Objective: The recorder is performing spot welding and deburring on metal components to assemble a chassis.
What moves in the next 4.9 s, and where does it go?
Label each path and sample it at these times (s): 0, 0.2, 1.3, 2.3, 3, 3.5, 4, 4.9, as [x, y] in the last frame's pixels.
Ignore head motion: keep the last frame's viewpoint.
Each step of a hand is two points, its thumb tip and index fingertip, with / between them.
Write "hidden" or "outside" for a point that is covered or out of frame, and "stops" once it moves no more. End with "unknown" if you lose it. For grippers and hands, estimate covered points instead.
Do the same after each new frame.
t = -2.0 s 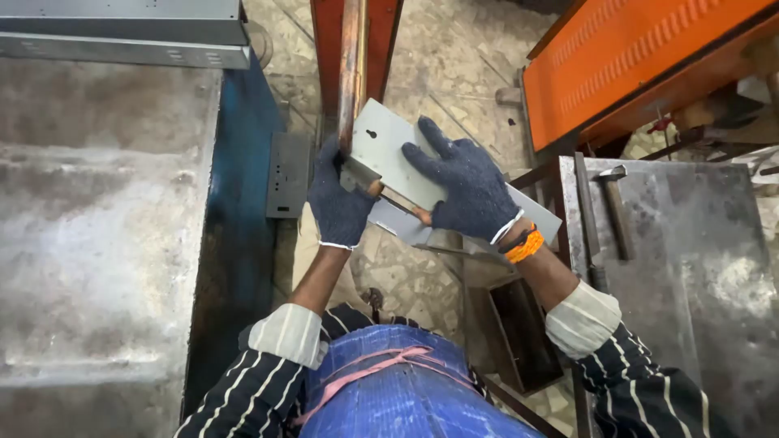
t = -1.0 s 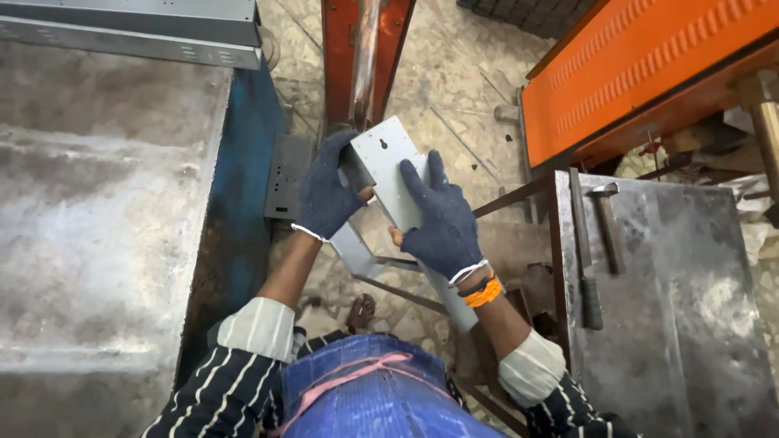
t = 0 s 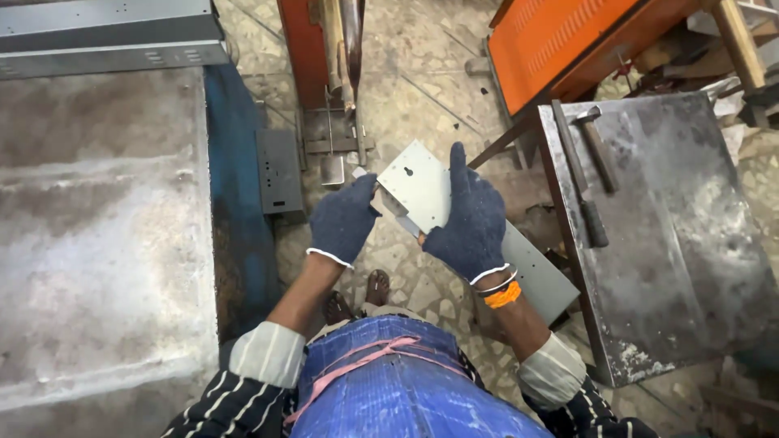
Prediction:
grey sheet-metal chassis frame: [463, 229] [470, 237] [351, 189] [353, 220] [315, 311] [286, 268] [250, 235] [247, 235]
small flat metal strip: [367, 169] [373, 195] [448, 136] [218, 136] [303, 190] [244, 175] [222, 110] [226, 143]
left hand: [375, 203]/[374, 179] [368, 219]/[367, 203] [421, 173]/[425, 148] [213, 160]/[221, 167] [303, 209]/[304, 215] [242, 195]/[257, 206] [215, 127]/[232, 145] [218, 168]/[234, 181]
right hand: [425, 232]/[463, 142] [426, 238]/[459, 151] [456, 207]/[469, 155] [421, 220]/[436, 212] [403, 237]/[391, 226] [342, 205]/[339, 172] [290, 187]/[311, 102] [292, 172]/[325, 125]

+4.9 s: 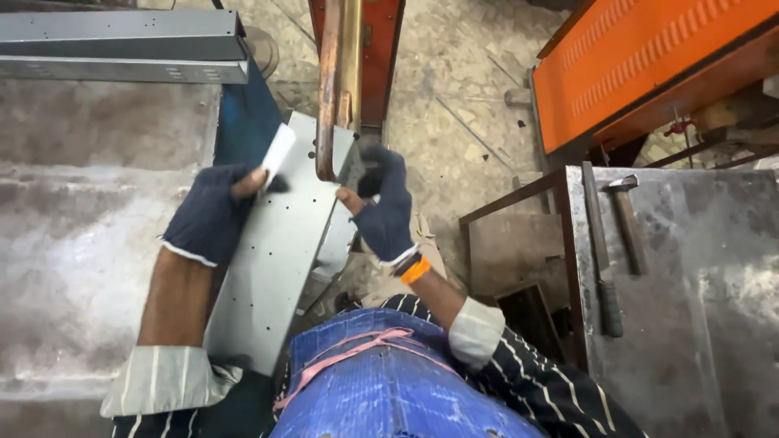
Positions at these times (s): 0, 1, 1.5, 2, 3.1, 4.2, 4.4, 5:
grey sheet-metal chassis frame: [282, 243] [296, 237] [299, 240] [297, 243] [303, 241] [292, 243] stops
small flat metal strip: [278, 153] [377, 151] [381, 146] [379, 145] [367, 135] [363, 144] stops
left hand: [266, 176]/[278, 190] [299, 166]/[281, 137] [304, 166]/[283, 139] [302, 166]/[291, 140] [310, 162]/[300, 137] [301, 163]/[292, 144] stops
right hand: [334, 189]/[372, 148] [385, 163]/[377, 144] [383, 152]/[379, 136] [384, 151]/[381, 138] [355, 177]/[353, 120] [322, 178]/[354, 132] [324, 178]/[354, 133] [349, 185]/[355, 137]

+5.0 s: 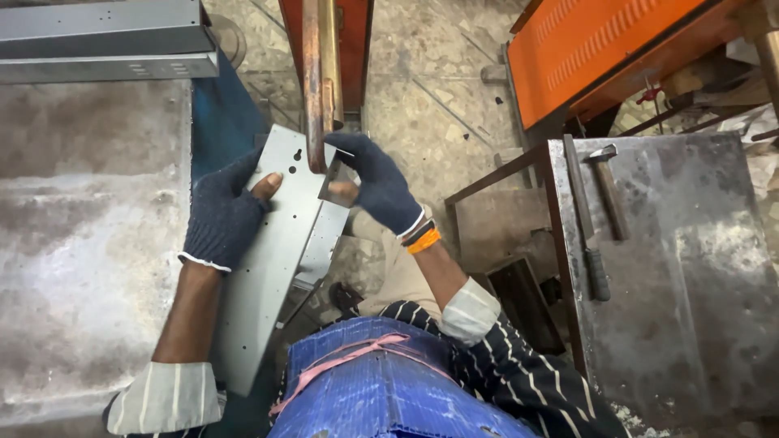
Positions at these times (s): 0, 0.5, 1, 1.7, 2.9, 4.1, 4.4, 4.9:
grey sheet-metal chassis frame: [274, 255] [275, 255] [275, 254] [272, 263] [275, 260] [236, 214] stops
small flat metal strip: [342, 151] [346, 150] [347, 152] [350, 167] hidden hidden hidden hidden
left hand: [278, 176]/[270, 151] [283, 177]/[273, 150] [287, 179]/[278, 150] [284, 189]/[276, 162] [284, 189]/[282, 161] [282, 130]/[259, 128] [282, 128]/[257, 131] [282, 135]/[249, 140]
right hand: [330, 189]/[332, 139] [337, 153]/[333, 140] [341, 154]/[335, 143] [330, 201]/[338, 152] [325, 210]/[336, 187] [325, 204]/[335, 158] [324, 202]/[339, 152] [337, 182]/[336, 158]

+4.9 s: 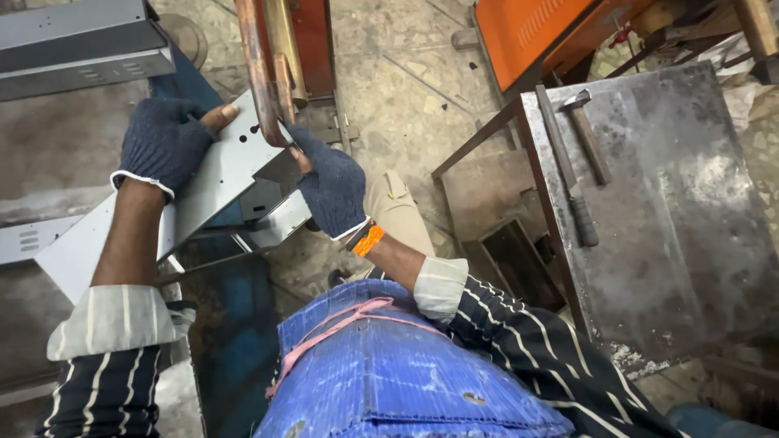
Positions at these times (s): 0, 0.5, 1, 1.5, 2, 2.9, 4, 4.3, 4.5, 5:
grey sheet-metal chassis frame: [197, 201] [198, 205] [192, 209] [206, 227] [247, 282] [397, 205] outside outside outside outside
small flat metal strip: hidden hidden hidden hidden [342, 147] [433, 119] [568, 154] [584, 153] [582, 148] [563, 162]
left hand: [234, 112]/[204, 123] [228, 101]/[199, 143] [228, 103]/[194, 138] [197, 106]/[209, 157] [262, 178]/[241, 163] [429, 129]/[418, 144] [564, 162]/[551, 179] [581, 163]/[565, 181] [580, 156]/[565, 176] [562, 171]/[549, 190]
right hand: [297, 154]/[291, 128] [298, 158]/[290, 129] [301, 160]/[294, 136] [312, 168]/[303, 142] [354, 150]/[355, 142] [451, 240]/[455, 227] [754, 149]/outside [734, 143]/[762, 124] [745, 154]/[767, 136] outside

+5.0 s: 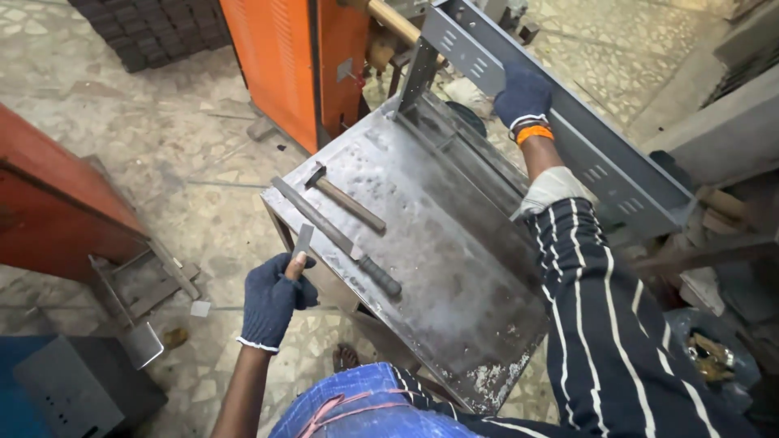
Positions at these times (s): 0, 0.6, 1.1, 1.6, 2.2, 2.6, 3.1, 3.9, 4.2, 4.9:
grey sheet-metal chassis frame: [536, 146] [350, 188] stops
small flat metal strip: [302, 242] [269, 241] [138, 330] outside outside hidden hidden outside outside outside
left hand: [301, 255]/[311, 271] [274, 251]/[282, 247] [158, 344]/[156, 329] outside outside outside [129, 353]/[134, 349] outside/[32, 417] outside outside
right hand: [501, 87]/[503, 67] [402, 124]/[403, 102] [208, 286]/[200, 281] outside outside/[143, 433] [167, 409]/[165, 396] [198, 310]/[184, 314] [101, 374]/[97, 352] [78, 426]/[66, 398] outside/[7, 393]

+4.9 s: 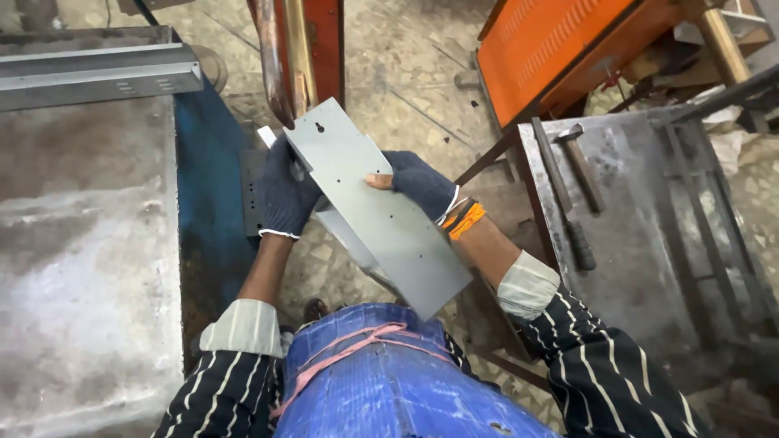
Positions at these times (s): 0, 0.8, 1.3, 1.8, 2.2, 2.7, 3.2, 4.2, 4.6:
grey sheet-metal chassis frame: [371, 213] [365, 207] [349, 211] [345, 214] [342, 214] [327, 219] [343, 221] [371, 226] [374, 230]
small flat metal strip: [268, 137] [265, 150] [263, 159] [263, 157] hidden hidden hidden hidden hidden
left hand: [327, 167]/[294, 135] [261, 194]/[251, 144] [262, 167]/[259, 159] [266, 157]/[257, 146] [270, 139]/[277, 131] [304, 166]/[289, 128] [331, 175]/[295, 132] [318, 148]/[294, 136] [321, 156]/[303, 140]
right hand: [368, 179]/[355, 171] [353, 224]/[342, 140] [348, 228]/[337, 142] [349, 228]/[333, 145] [346, 229]/[332, 144] [354, 229]/[341, 144] [355, 230]/[347, 147] [349, 217]/[347, 143] [350, 224]/[355, 150]

